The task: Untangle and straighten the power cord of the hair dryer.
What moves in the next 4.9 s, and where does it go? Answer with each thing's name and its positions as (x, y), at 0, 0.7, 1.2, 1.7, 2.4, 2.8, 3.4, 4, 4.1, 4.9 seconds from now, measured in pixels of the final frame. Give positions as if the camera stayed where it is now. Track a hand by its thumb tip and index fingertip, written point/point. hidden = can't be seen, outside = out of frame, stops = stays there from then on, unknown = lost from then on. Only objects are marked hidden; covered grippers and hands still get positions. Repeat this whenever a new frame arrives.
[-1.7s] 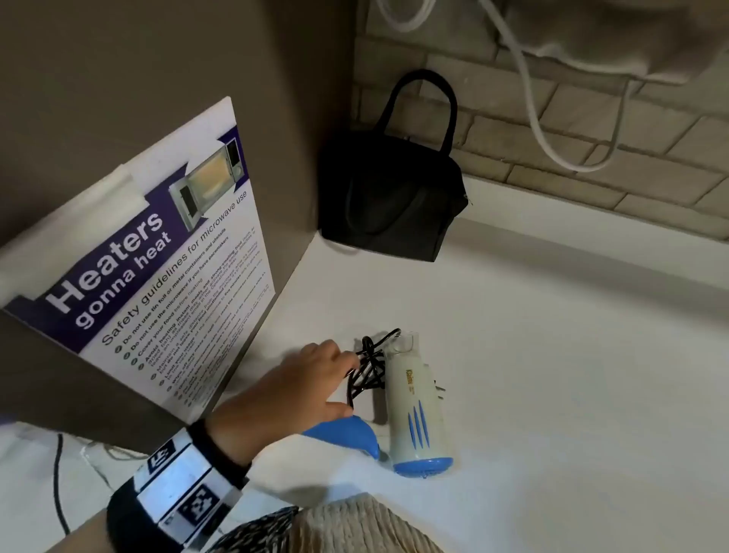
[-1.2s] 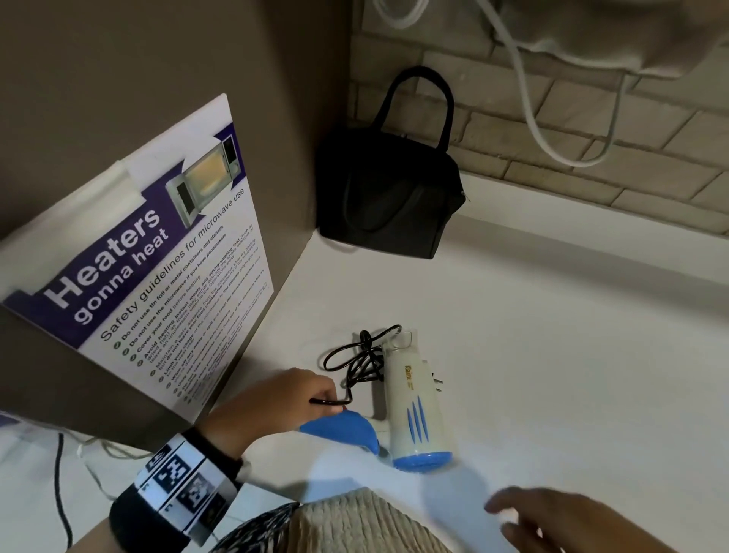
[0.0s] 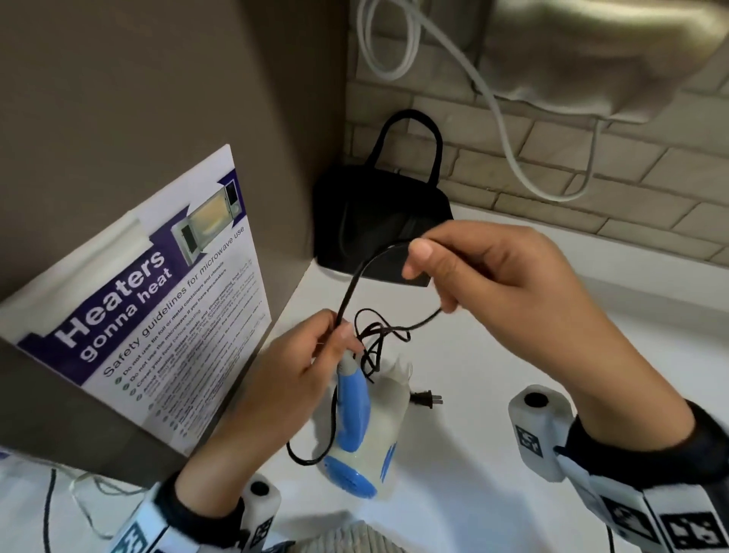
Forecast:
white and blue hair dryer: (369, 433) (365, 430) (362, 435) (353, 445) (342, 429) (340, 400) (353, 411) (371, 413) stops
black power cord: (376, 324) (404, 317) (394, 341) (365, 344) (371, 316) (376, 318) (400, 281) (393, 277) (380, 285) (407, 292)
left hand: (348, 322)/(360, 345) (319, 324)/(331, 343) (352, 332)/(360, 362) (316, 365)/(312, 393) (285, 354)/(275, 370) (275, 338)/(269, 347) (259, 338)/(268, 340) (327, 325)/(316, 313) (351, 315)/(335, 295) (350, 284)/(358, 304)
right hand: (412, 243)/(402, 278) (415, 255)/(394, 278) (397, 285)/(380, 307) (408, 319)/(402, 339) (437, 316)/(429, 323) (442, 332)/(440, 338) (483, 298)/(479, 308) (425, 286)/(412, 304) (410, 298)/(398, 316) (485, 240)/(441, 256)

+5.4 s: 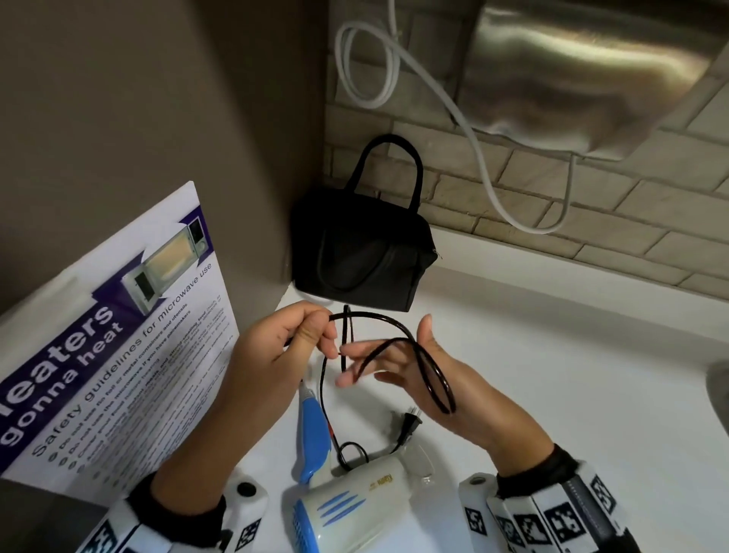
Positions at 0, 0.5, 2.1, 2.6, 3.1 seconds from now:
black power cord: (385, 323) (362, 257) (312, 301) (278, 316) (341, 287)
left hand: (323, 311)/(336, 337) (255, 272)/(278, 297) (228, 269)/(257, 323) unknown
right hand: (420, 319)/(346, 353) (404, 364)/(411, 400) (384, 339)/(382, 354) (385, 351)/(386, 362) (429, 340)/(416, 347)

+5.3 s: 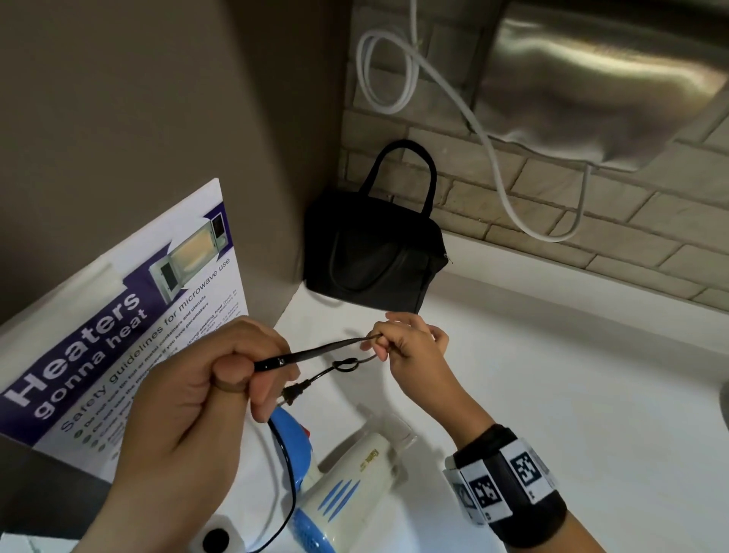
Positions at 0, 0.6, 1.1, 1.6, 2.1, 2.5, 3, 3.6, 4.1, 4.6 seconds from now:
black power cord: hidden hidden (357, 304) (356, 272) (399, 266) (390, 324) (364, 353) (370, 361) (359, 337) (338, 339)

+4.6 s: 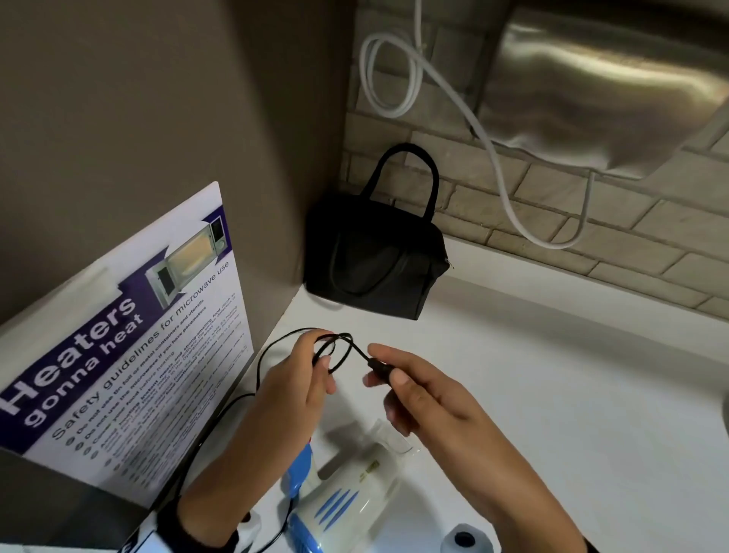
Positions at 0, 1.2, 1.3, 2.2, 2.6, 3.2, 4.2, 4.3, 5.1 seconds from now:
black power cord: (337, 345) (370, 371) (371, 371) (364, 360) (346, 329) (380, 355) (336, 313) (340, 311) (348, 388)
left hand: (328, 358)/(339, 338) (370, 380)/(389, 320) (369, 383)/(385, 320) (355, 381)/(380, 351) (285, 309)/(307, 334) (371, 351)/(376, 389) (282, 298)/(295, 337) (289, 307)/(312, 330) (276, 419)/(289, 416)
right hand: (393, 378)/(367, 360) (381, 377)/(381, 413) (383, 378)/(388, 416) (407, 373)/(396, 348) (423, 396)/(415, 390) (407, 380)/(376, 380) (425, 366)/(403, 370) (421, 349)/(406, 364) (467, 387)/(469, 398)

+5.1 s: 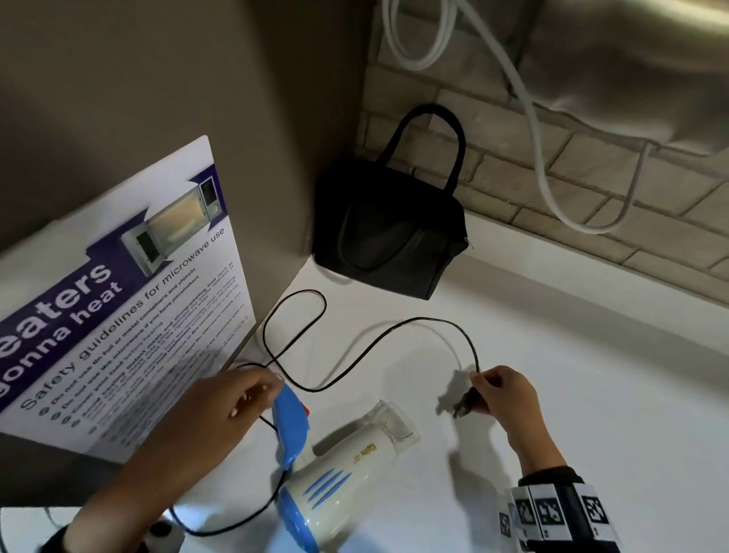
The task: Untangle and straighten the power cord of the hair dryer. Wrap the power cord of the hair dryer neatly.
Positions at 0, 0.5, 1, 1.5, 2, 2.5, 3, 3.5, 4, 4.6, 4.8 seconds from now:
white and blue hair dryer: (333, 477) (341, 473) (354, 470) (316, 487) (316, 487) (306, 498) (344, 485) (339, 462) (317, 462) (276, 471) (271, 476)
black power cord: (351, 365) (355, 365) (351, 353) (343, 352) (341, 351) (319, 342) (325, 312) (351, 289) (361, 361) (345, 342) (323, 355)
left hand: (272, 394)/(285, 392) (309, 429)/(298, 383) (342, 380)/(341, 366) (271, 446)/(243, 415) (260, 400)/(248, 417) (293, 327)/(292, 348) (305, 370)/(272, 358) (293, 340)/(299, 372) (350, 363)/(355, 397) (276, 301)/(288, 250) (249, 280)/(289, 258)
right hand: (475, 375)/(477, 386) (468, 389)/(471, 398) (474, 386)/(471, 388) (403, 378)/(397, 373) (294, 452)/(288, 426) (280, 439)/(289, 365) (361, 378)/(328, 399) (470, 305)/(445, 298) (364, 364)/(364, 281) (354, 389)/(340, 374) (392, 438)/(352, 374)

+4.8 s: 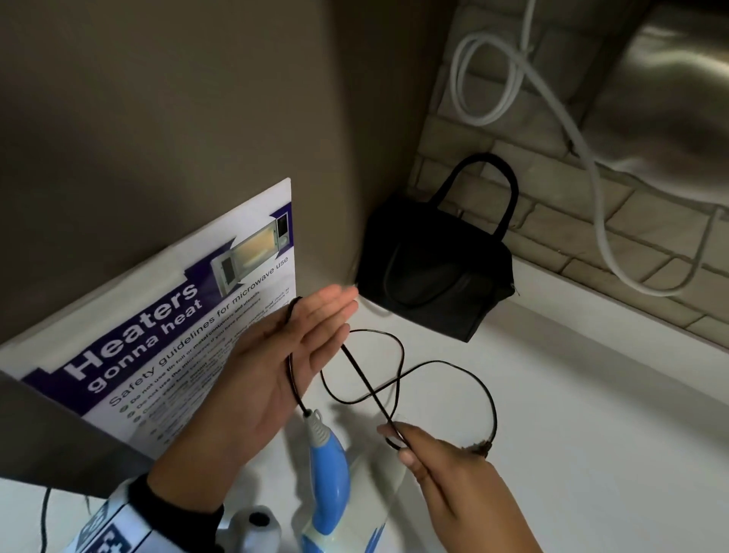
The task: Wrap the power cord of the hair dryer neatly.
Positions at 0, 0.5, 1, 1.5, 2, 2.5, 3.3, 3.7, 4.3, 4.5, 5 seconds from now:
white and blue hair dryer: (351, 510) (324, 517) (337, 494) (329, 484) (330, 445) (335, 455) (353, 463) (336, 458) (335, 456) (320, 451) (325, 455)
black power cord: (371, 390) (350, 397) (368, 392) (373, 356) (349, 366) (340, 351) (389, 371) (374, 390) (382, 360) (401, 335) (407, 373)
left hand: (312, 310)/(346, 291) (318, 308)/(323, 324) (336, 286)/(369, 262) (385, 331)/(438, 371) (380, 333)/(414, 290) (350, 313)/(363, 263) (406, 338)/(448, 349) (409, 347)/(452, 369) (404, 352)/(394, 387) (387, 313)/(396, 369) (390, 334)/(403, 385)
right hand: (437, 487)/(395, 412) (443, 515)/(386, 467) (460, 457)/(430, 445) (403, 261)/(399, 274) unknown

